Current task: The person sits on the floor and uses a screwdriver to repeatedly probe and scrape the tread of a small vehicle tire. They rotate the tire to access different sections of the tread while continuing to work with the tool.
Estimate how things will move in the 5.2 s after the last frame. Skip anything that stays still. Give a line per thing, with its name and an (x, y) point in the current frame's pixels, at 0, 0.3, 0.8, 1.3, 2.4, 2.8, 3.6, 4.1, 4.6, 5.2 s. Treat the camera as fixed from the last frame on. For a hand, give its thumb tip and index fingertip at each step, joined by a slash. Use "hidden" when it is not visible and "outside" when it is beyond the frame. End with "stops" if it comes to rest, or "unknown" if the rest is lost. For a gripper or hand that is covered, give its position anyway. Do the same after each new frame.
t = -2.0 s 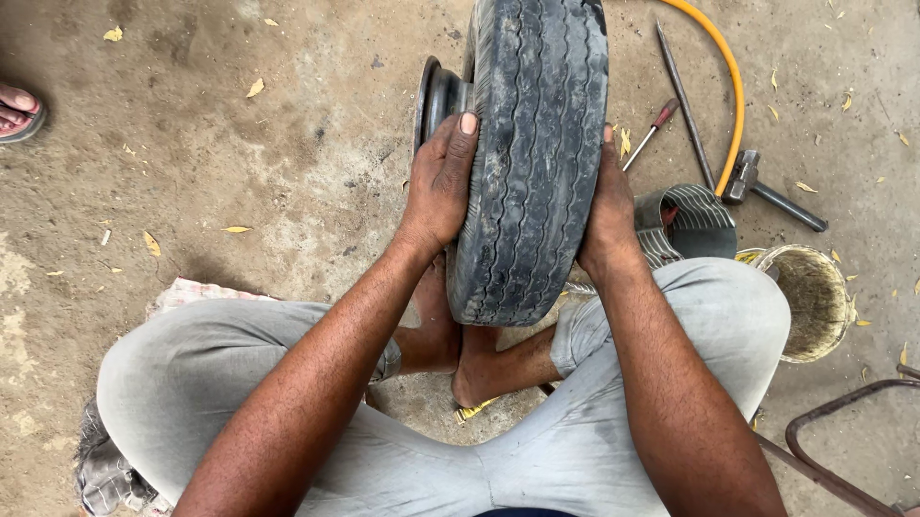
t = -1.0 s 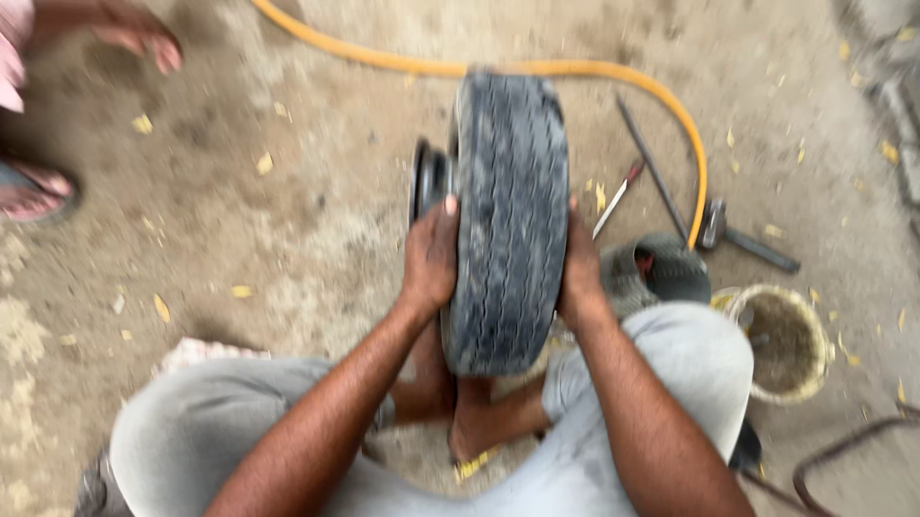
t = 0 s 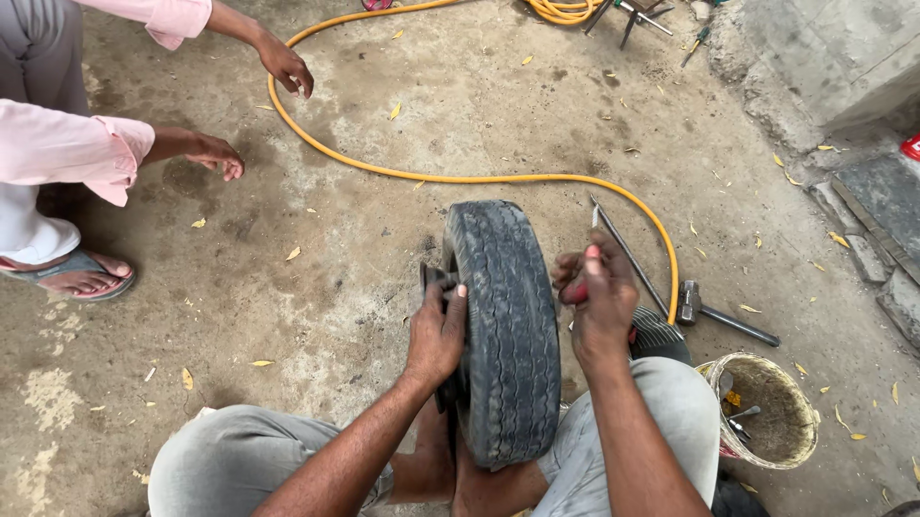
small worn tire on a metal rim: (500, 333) (500, 324) (487, 329) (483, 322) (472, 331) (465, 335) (440, 347) (425, 369) (428, 341) (453, 330)
screwdriver with a chunky red handle: (584, 273) (512, 279) (416, 287) (451, 403) (432, 384) (422, 390) (403, 436) (390, 496) (406, 465) (417, 405)
left hand: (461, 289)/(453, 286) (510, 339)/(475, 265) (417, 336)/(423, 306) (447, 428)/(445, 383) (443, 407)/(425, 370) (436, 412)/(420, 378) (417, 445)/(411, 418) (406, 486)/(394, 452) (413, 496)/(404, 423) (421, 449)/(408, 394)
right hand: (591, 252)/(591, 234) (541, 304)/(523, 245) (532, 295)/(556, 267) (520, 296)/(515, 281) (502, 311)/(503, 288) (492, 316)/(503, 289) (488, 323)/(449, 337) (445, 352)/(409, 374) (479, 317)/(415, 337) (501, 294)/(437, 295)

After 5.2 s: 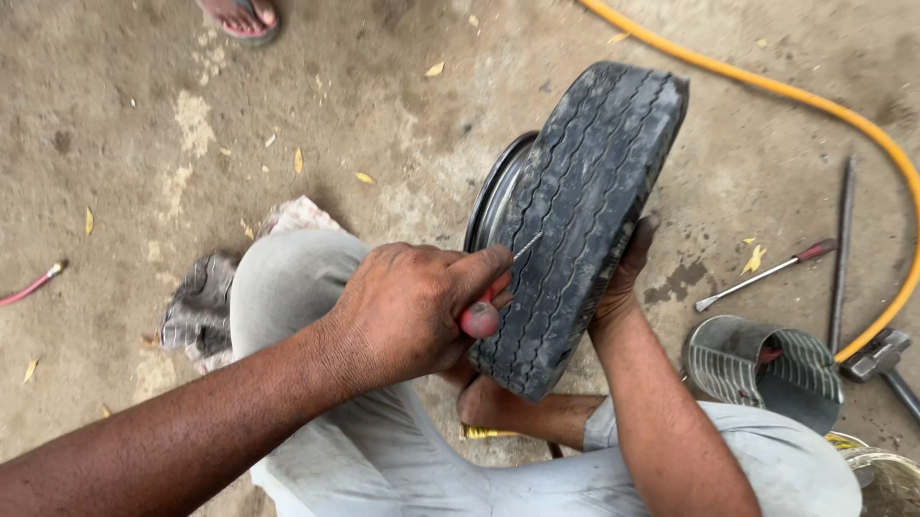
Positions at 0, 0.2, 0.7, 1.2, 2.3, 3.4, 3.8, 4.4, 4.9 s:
small worn tire on a metal rim: (575, 230) (578, 239) (600, 242) (661, 228) (674, 227) (660, 221) (655, 215) (643, 236) (644, 217)
screwdriver with a chunky red handle: (493, 292) (502, 283) (560, 234) (609, 177) (603, 209) (621, 334) (611, 361) (550, 307) (563, 326)
left hand: (475, 334)/(490, 276) (497, 304)/(500, 274) (558, 248)/(564, 223) (618, 206)/(614, 179) (608, 237)/(621, 196) (611, 344)/(656, 290) (603, 369)/(618, 315) (567, 334)/(571, 296) (560, 326)/(576, 302)
right hand: (663, 221)/(580, 180) (664, 242)/(578, 190) (703, 239)/(629, 195) (747, 231)/(695, 198) (745, 232)/(700, 205) (764, 234)/(703, 204) (743, 244)/(661, 199) (654, 274)/(581, 223) (671, 266)/(593, 208)

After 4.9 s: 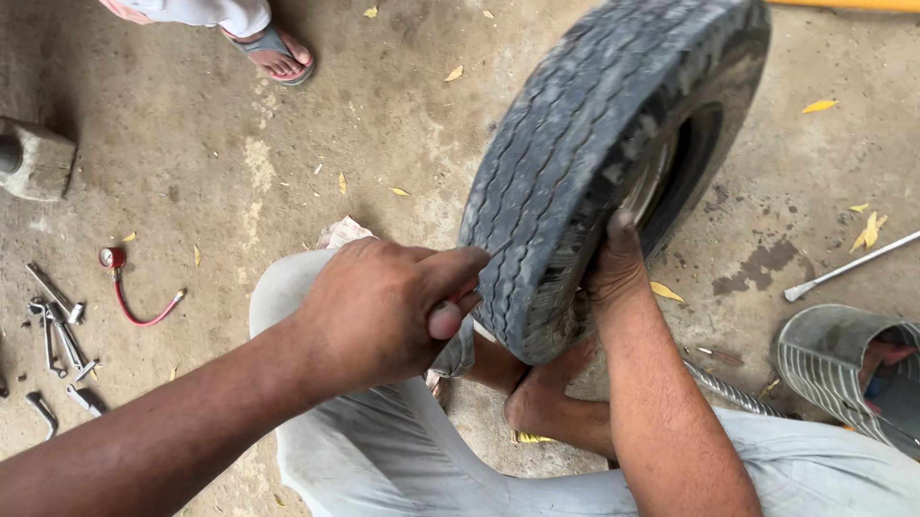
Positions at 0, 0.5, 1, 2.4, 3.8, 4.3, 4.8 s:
small worn tire on a metal rim: (607, 169) (612, 169) (642, 152) (752, 138) (706, 167) (696, 141) (697, 109)
screwdriver with a chunky red handle: (456, 307) (469, 291) (505, 298) (579, 109) (576, 136) (583, 155) (591, 92)
left hand: (454, 307)/(468, 280) (477, 294)/(468, 281) (497, 323)/(488, 266) (600, 135)/(609, 67) (596, 139)/(611, 114) (621, 193)/(616, 105) (628, 89)/(622, 44)
right hand: (627, 221)/(564, 171) (654, 214)/(582, 159) (708, 194)/(624, 129) (915, 123)/(835, 59) (822, 104)/(770, 88) (853, 80)/(788, 66) (827, 106)/(759, 78)

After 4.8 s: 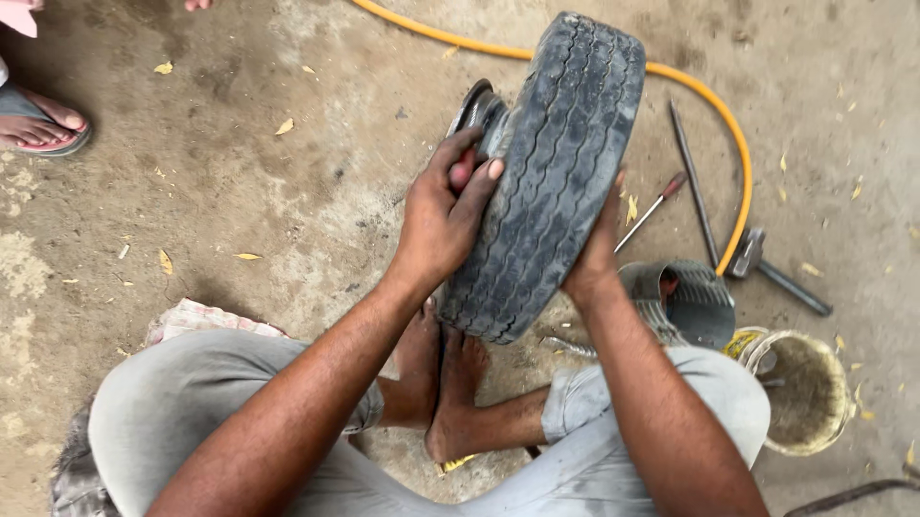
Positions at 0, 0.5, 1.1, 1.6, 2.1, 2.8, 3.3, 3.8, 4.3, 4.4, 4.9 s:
small worn tire on a metal rim: (543, 178) (543, 168) (535, 213) (528, 221) (527, 215) (527, 221) (527, 226) (540, 208) (542, 191) (539, 193) (540, 204)
screwdriver with a chunky red handle: (464, 167) (455, 168) (461, 180) (466, 200) (463, 207) (452, 200) (462, 211) (478, 219) (467, 213) (460, 216) (473, 214)
left hand: (501, 166)/(481, 126) (490, 168)/(474, 131) (500, 177)/(474, 148) (512, 201)/(478, 160) (524, 236)/(471, 165) (493, 196)/(472, 168) (499, 208)/(476, 170) (539, 252)/(485, 168) (523, 219)/(479, 179) (516, 228)/(474, 189) (530, 256)/(482, 154)
right hand: (626, 178)/(565, 150) (620, 173)/(556, 155) (623, 177)/(548, 160) (617, 156)/(566, 147) (617, 148)/(571, 140) (618, 179)/(536, 169) (623, 159)/(553, 145) (630, 148)/(567, 131) (626, 179)/(559, 159) (622, 187)/(563, 165) (634, 150)/(565, 133)

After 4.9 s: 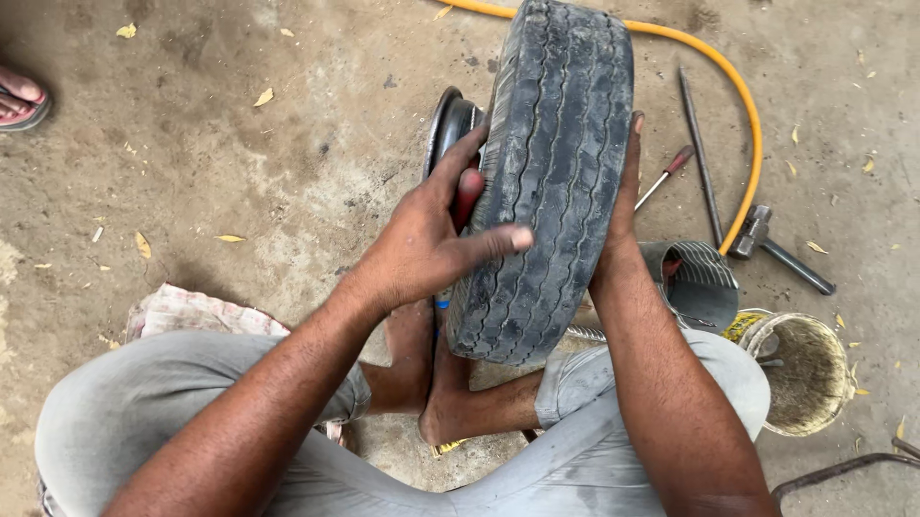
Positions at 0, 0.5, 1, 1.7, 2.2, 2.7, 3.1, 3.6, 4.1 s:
small worn tire on a metal rim: (540, 180) (539, 178) (536, 186) (541, 187) (533, 188) (529, 187) (516, 194) (505, 201) (495, 234)
screwdriver with a chunky red handle: (469, 191) (465, 180) (464, 185) (462, 214) (521, 272) (519, 296) (514, 310) (518, 347) (524, 391)
left hand: (530, 237)/(478, 125) (514, 198)/(479, 129) (514, 201)/(477, 132) (487, 227)/(476, 167) (532, 295)/(537, 253) (525, 319)/(525, 278) (520, 339)/(527, 289) (514, 380)/(515, 346) (529, 406)/(522, 388)
right hand: (644, 120)/(568, 103) (636, 127)/(570, 106) (637, 130)/(571, 109) (638, 131)/(568, 107) (628, 130)/(553, 114) (626, 133)/(544, 121) (613, 138)/(530, 131) (603, 157)/(513, 150) (581, 244)/(482, 232)

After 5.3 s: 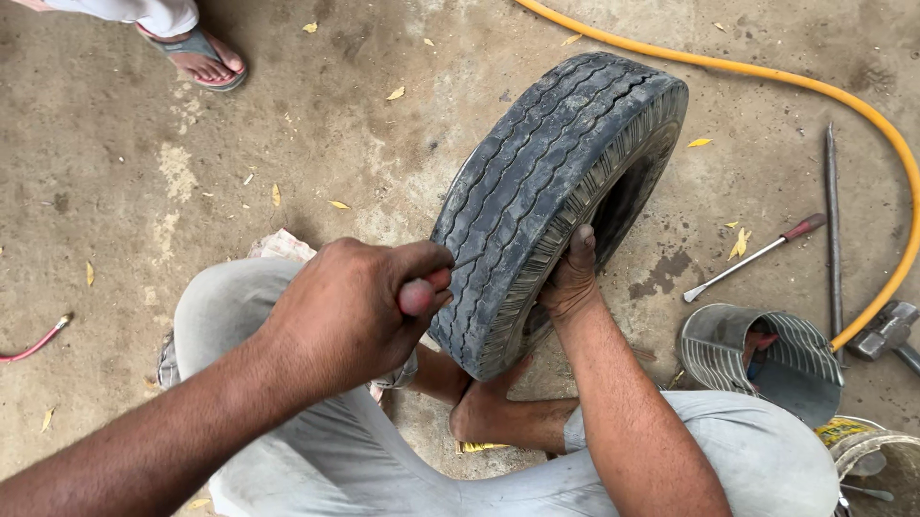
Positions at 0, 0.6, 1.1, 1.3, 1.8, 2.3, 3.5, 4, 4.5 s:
small worn tire on a metal rim: (558, 213) (555, 211) (601, 169) (556, 143) (574, 190) (579, 176) (591, 167) (582, 197) (600, 178)
screwdriver with a chunky red handle: (430, 286) (433, 290) (488, 160) (449, 128) (501, 114) (507, 146) (506, 134) (517, 139) (523, 168)
left hand: (445, 298)/(441, 281) (447, 295)/(444, 280) (507, 192)/(498, 172) (489, 125)/(470, 136) (529, 120)/(527, 116) (526, 160)/(529, 141) (523, 146)/(526, 142) (531, 149)/(532, 155) (544, 180)/(541, 175)
right hand: (587, 234)/(530, 193) (604, 217)/(538, 190) (695, 162)/(627, 149) (614, 195)/(581, 178) (639, 185)/(601, 170) (642, 171)/(600, 159) (678, 167)/(642, 158) (674, 184)/(625, 163) (700, 150)/(644, 125)

